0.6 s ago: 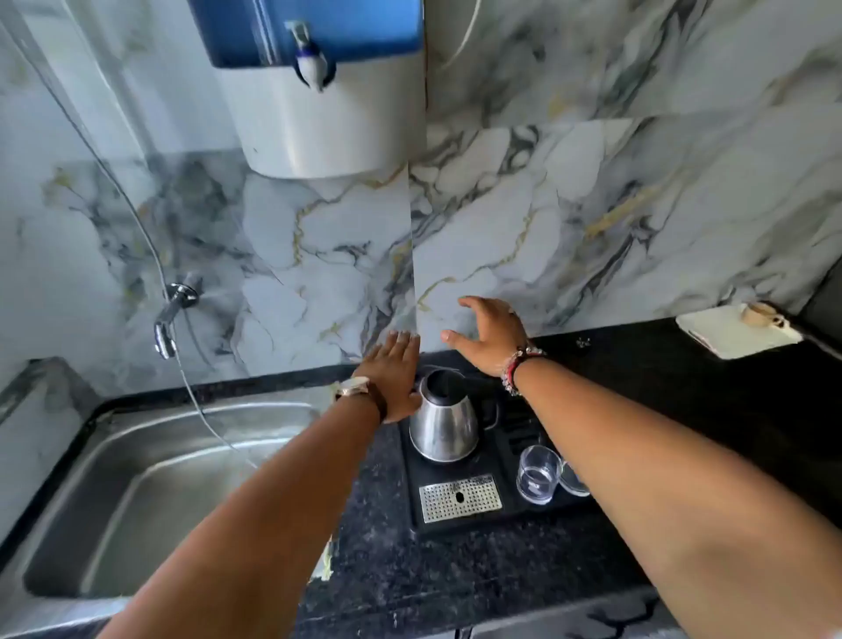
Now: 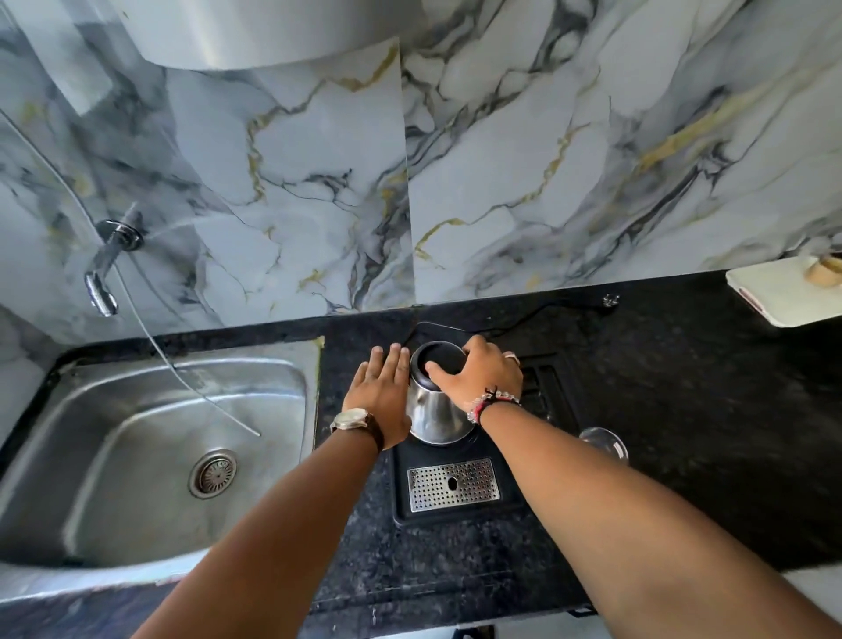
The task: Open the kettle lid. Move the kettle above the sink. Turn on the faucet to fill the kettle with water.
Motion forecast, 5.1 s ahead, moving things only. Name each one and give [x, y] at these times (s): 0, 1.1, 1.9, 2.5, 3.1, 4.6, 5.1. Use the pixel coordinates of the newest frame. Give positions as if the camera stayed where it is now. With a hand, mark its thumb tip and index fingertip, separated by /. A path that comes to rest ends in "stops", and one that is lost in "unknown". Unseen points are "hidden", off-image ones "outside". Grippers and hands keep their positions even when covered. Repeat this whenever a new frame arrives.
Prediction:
stainless steel kettle: [438, 399] [443, 394] [265, 384] [134, 372] [138, 364] [124, 364] [130, 365]
black hinged kettle lid: [438, 360] [462, 345] [298, 320] [167, 321] [174, 315] [158, 314] [163, 316]
left hand: [404, 409]/[401, 347] [398, 406]/[399, 345] [248, 387]/[223, 328] [108, 376]/[104, 331] [112, 291]/[96, 299] [123, 362]/[112, 316] [126, 367]/[111, 315]
right hand: [424, 363]/[463, 358] [483, 346]/[498, 376] [323, 323]/[321, 352] [188, 322]/[194, 350] [185, 313]/[193, 339] [185, 317]/[187, 341] [187, 319]/[197, 345]

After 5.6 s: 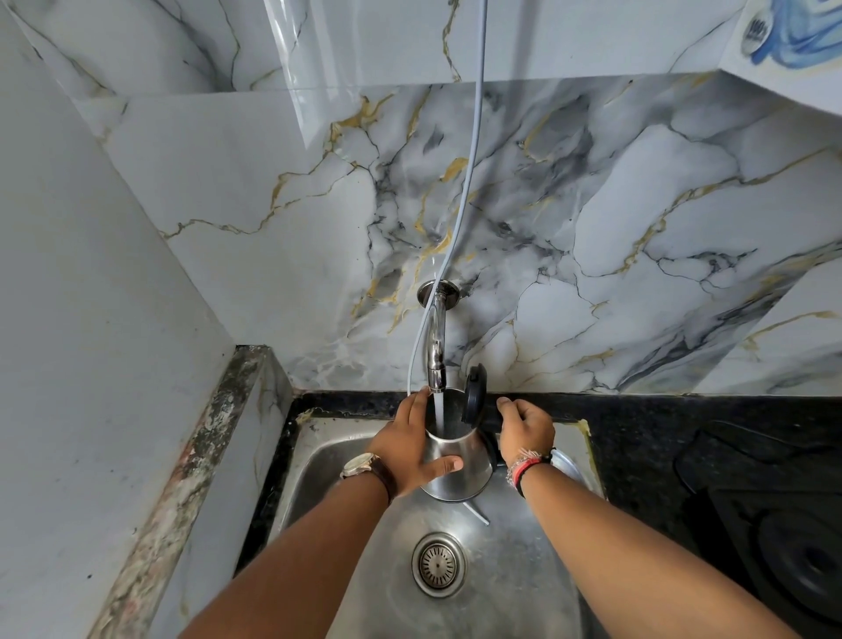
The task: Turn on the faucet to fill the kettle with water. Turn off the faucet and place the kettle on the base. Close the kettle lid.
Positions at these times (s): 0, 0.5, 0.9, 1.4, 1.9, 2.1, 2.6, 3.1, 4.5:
stainless steel kettle: [455, 455] [455, 456] [455, 456] [449, 455] [463, 462] [490, 479] [706, 549] outside outside
black hinged kettle lid: [475, 394] [474, 396] [477, 397] [472, 396] [485, 405] [515, 418] [749, 481] outside outside
left hand: [463, 462]/[423, 387] [461, 463]/[423, 388] [442, 371]/[418, 345] [454, 368]/[423, 364] [415, 473]/[418, 400] [455, 491]/[442, 411] [661, 552]/[647, 460] outside/[829, 488] outside
right hand: [502, 401]/[510, 432] [500, 402]/[504, 431] [504, 404]/[512, 435] [499, 404]/[506, 434] [514, 412]/[525, 444] [544, 426]/[553, 460] [784, 494]/[811, 546] outside outside

